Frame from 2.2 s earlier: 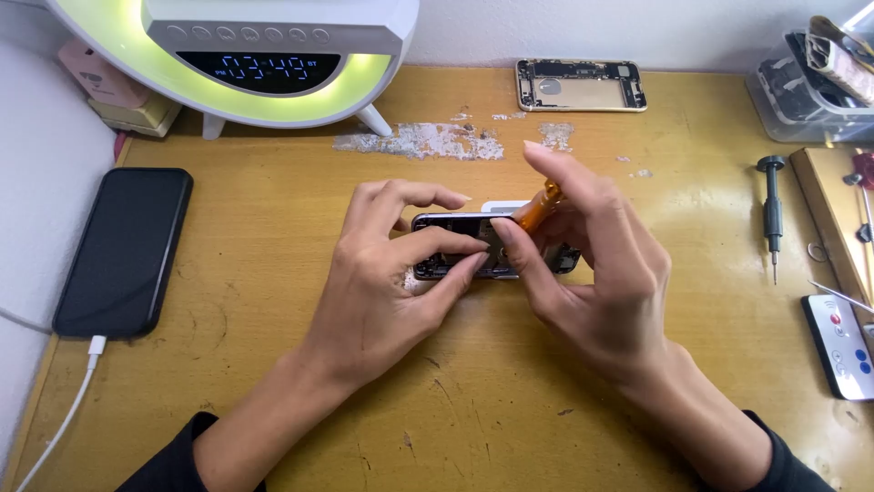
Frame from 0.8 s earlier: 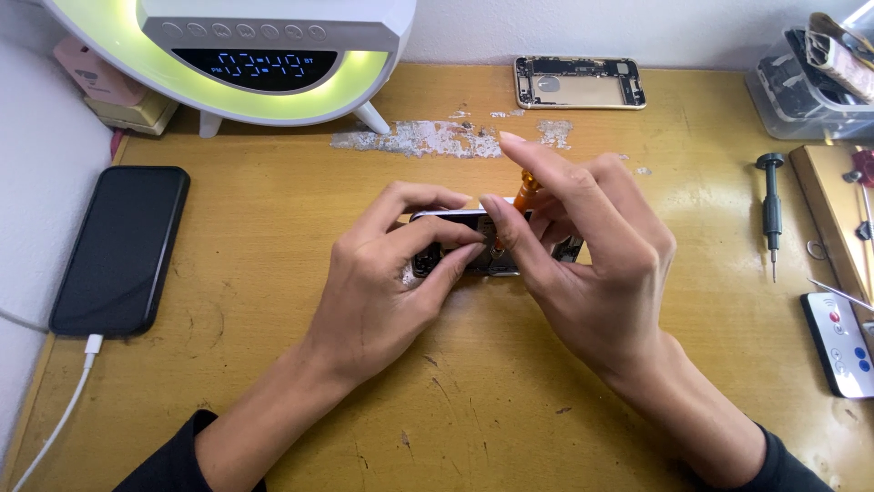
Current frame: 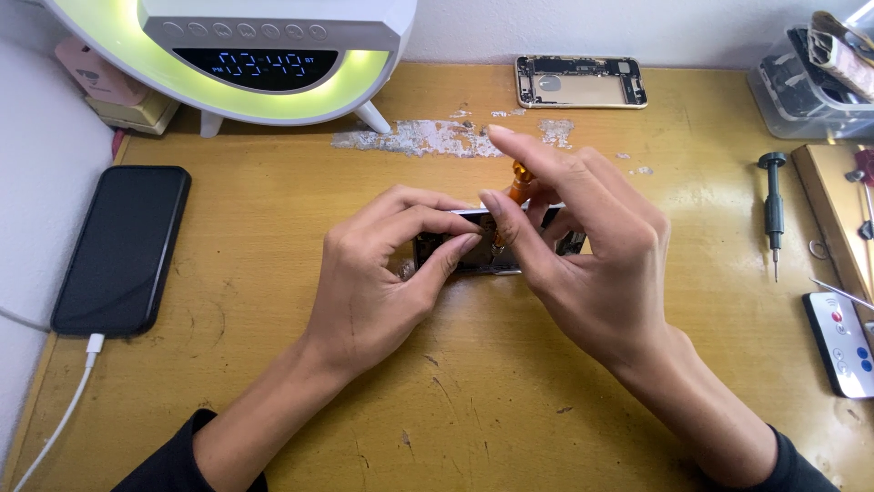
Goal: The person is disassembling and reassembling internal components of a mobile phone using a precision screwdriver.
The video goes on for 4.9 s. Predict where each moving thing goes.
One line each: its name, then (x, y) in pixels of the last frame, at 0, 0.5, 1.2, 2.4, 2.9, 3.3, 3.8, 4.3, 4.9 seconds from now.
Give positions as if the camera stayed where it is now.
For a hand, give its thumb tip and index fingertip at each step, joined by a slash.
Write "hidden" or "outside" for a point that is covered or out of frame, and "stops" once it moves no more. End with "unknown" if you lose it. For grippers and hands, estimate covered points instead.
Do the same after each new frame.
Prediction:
orange precision screwdriver: (518, 193) (524, 190) (513, 188) (516, 191) (515, 190) (514, 192) (515, 210) (512, 217) (532, 211)
right hand: (493, 192)/(495, 135) (499, 187)/(508, 134) (487, 184)/(497, 127) (494, 198)/(488, 142) (492, 202)/(487, 143) (504, 202)/(489, 134) (491, 216)/(492, 162) (479, 229)/(487, 167) (501, 218)/(527, 153)

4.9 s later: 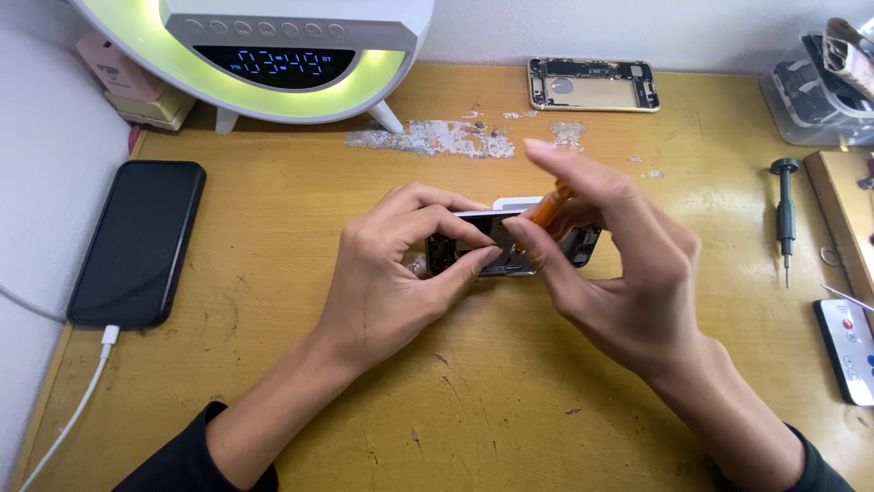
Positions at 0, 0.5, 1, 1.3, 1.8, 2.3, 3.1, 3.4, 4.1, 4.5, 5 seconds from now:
orange precision screwdriver: (545, 212) (542, 214) (567, 209) (568, 211) (709, 145) (770, 122) (744, 126) (739, 129) (601, 211) (584, 217) (595, 214)
left hand: (492, 248)/(484, 245) (489, 244)/(481, 239) (502, 266)/(492, 260) (501, 269)/(495, 259) (501, 240)/(507, 262) (592, 299)/(585, 320) (604, 320)/(589, 308) (603, 316)/(578, 313) (534, 279)/(507, 277) (520, 277)/(502, 279) (526, 281)/(509, 286)
right hand: (513, 218)/(542, 154) (511, 220)/(533, 161) (537, 210)/(583, 148) (538, 214)/(584, 150) (693, 112)/(766, 59) (772, 90)/(848, 35) (727, 94)/(804, 39) (725, 97)/(803, 37) (563, 209)/(584, 159) (555, 220)/(563, 177) (564, 215)/(583, 161)

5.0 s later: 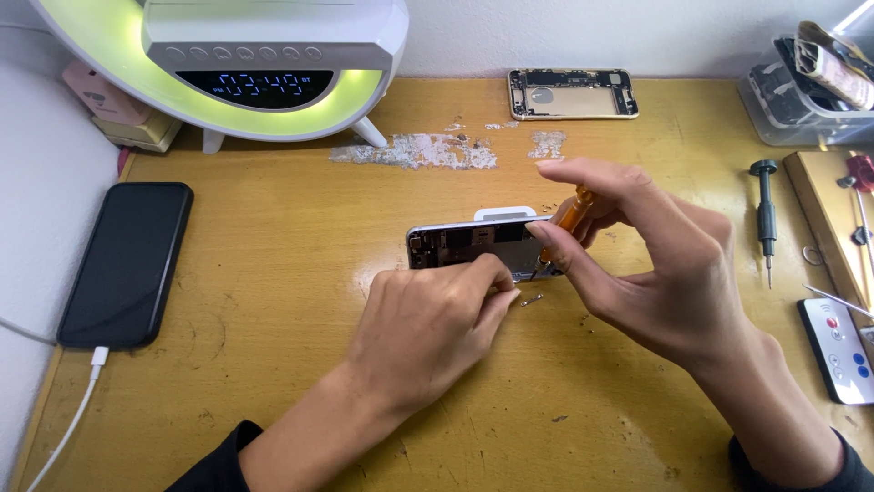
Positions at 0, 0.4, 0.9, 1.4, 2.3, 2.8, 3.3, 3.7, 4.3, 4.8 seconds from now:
orange precision screwdriver: (565, 223) (569, 219) (574, 217) (575, 216) (578, 209) (515, 217) (502, 224) (486, 205) stops
small metal bracket: (533, 298) (533, 298) (533, 298) (532, 301) (484, 358) (442, 376) stops
left hand: (507, 289)/(490, 295) (499, 288)/(482, 286) (514, 295)/(499, 295) (540, 311)/(516, 295) (490, 372)/(475, 373) (433, 341)/(406, 342) (424, 265)/(413, 255) stops
right hand: (537, 224)/(550, 171) (539, 218)/(552, 169) (543, 220)/(556, 168) (544, 218)/(558, 166) (545, 214)/(566, 153) (488, 220)/(504, 163) (475, 233)/(483, 177) (457, 205)/(459, 145) (454, 217)/(451, 160) (459, 215)/(449, 162)

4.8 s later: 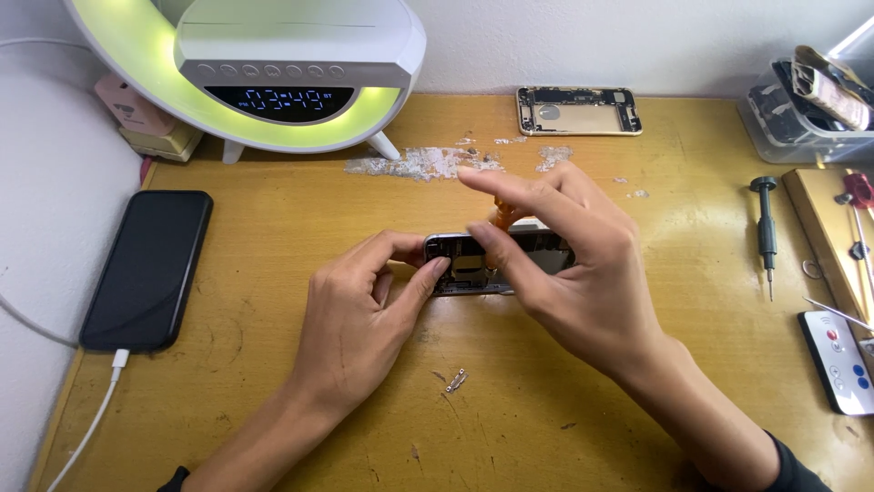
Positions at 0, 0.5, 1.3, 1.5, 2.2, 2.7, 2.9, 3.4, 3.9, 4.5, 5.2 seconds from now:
orange precision screwdriver: (501, 220) (500, 215) (502, 238) (523, 225) (516, 231) (518, 231) (520, 229) (537, 216) (511, 226) (487, 238) (487, 237)
left hand: (440, 267)/(433, 265) (442, 265)/(432, 262) (442, 266)/(432, 260) (447, 271)/(426, 237) (446, 275)/(437, 272) (439, 270)/(430, 269) (461, 289)/(446, 274) (478, 321)/(470, 317) (474, 331)/(469, 326) (432, 265)/(425, 256) (429, 263)/(425, 264)
right hand: (476, 226)/(468, 176) (486, 223)/(468, 168) (472, 238)/(471, 180) (492, 231)/(499, 168) (487, 238)/(490, 184) (487, 240)/(494, 180) (488, 239)/(499, 177) (507, 222)/(537, 155) (479, 242)/(504, 166) (457, 248)/(471, 186) (457, 250)/(468, 185)

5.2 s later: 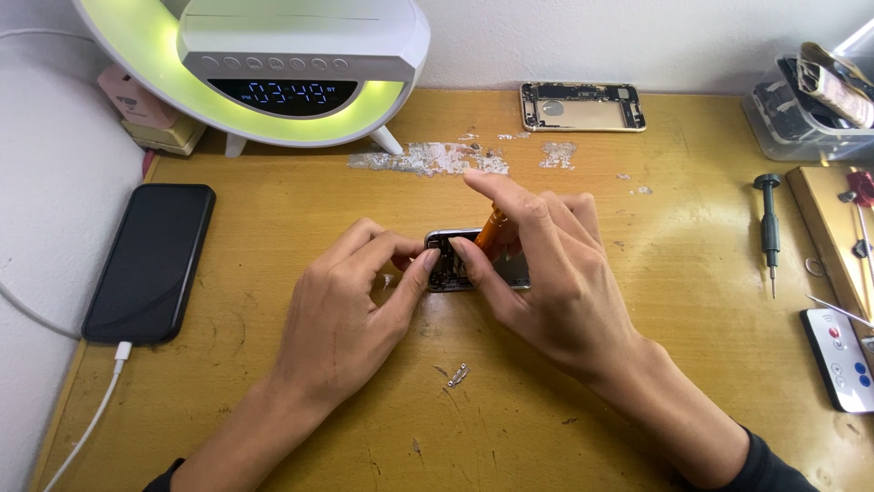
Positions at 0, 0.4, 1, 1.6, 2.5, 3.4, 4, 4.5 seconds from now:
orange precision screwdriver: (489, 232) (473, 220) (470, 211) (470, 216) (478, 215) (477, 212) (469, 213) (468, 213)
right hand: (459, 245)/(470, 180) (453, 217)/(443, 171) (444, 209)/(441, 156) (449, 218)/(432, 164) (452, 212)/(445, 165) (448, 207)/(448, 160) (439, 217)/(432, 167) (438, 227)/(436, 167)

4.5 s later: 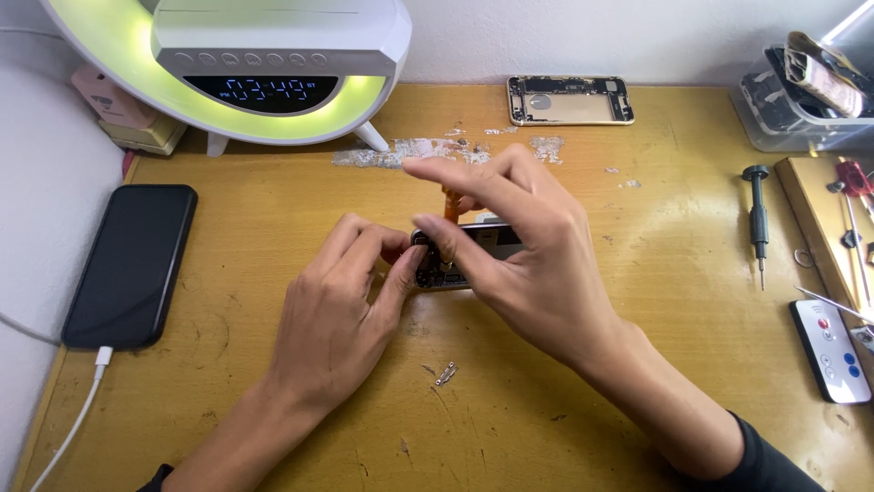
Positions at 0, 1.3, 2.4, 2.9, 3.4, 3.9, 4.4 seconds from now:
orange precision screwdriver: (451, 209) (452, 215) (479, 206) (487, 208) (507, 199) (523, 186) (599, 151)
left hand: (418, 256)/(412, 257) (419, 257)/(414, 257) (438, 275)/(416, 258) (449, 290)/(442, 278) (471, 335)/(466, 326) (470, 335)/(467, 328) (427, 260)/(406, 209)
right hand: (420, 224)/(416, 163) (426, 227)/(415, 173) (457, 201)/(459, 140) (471, 195)/(477, 130) (493, 181)/(501, 121) (512, 167)/(525, 103) (592, 101)/(653, 40)

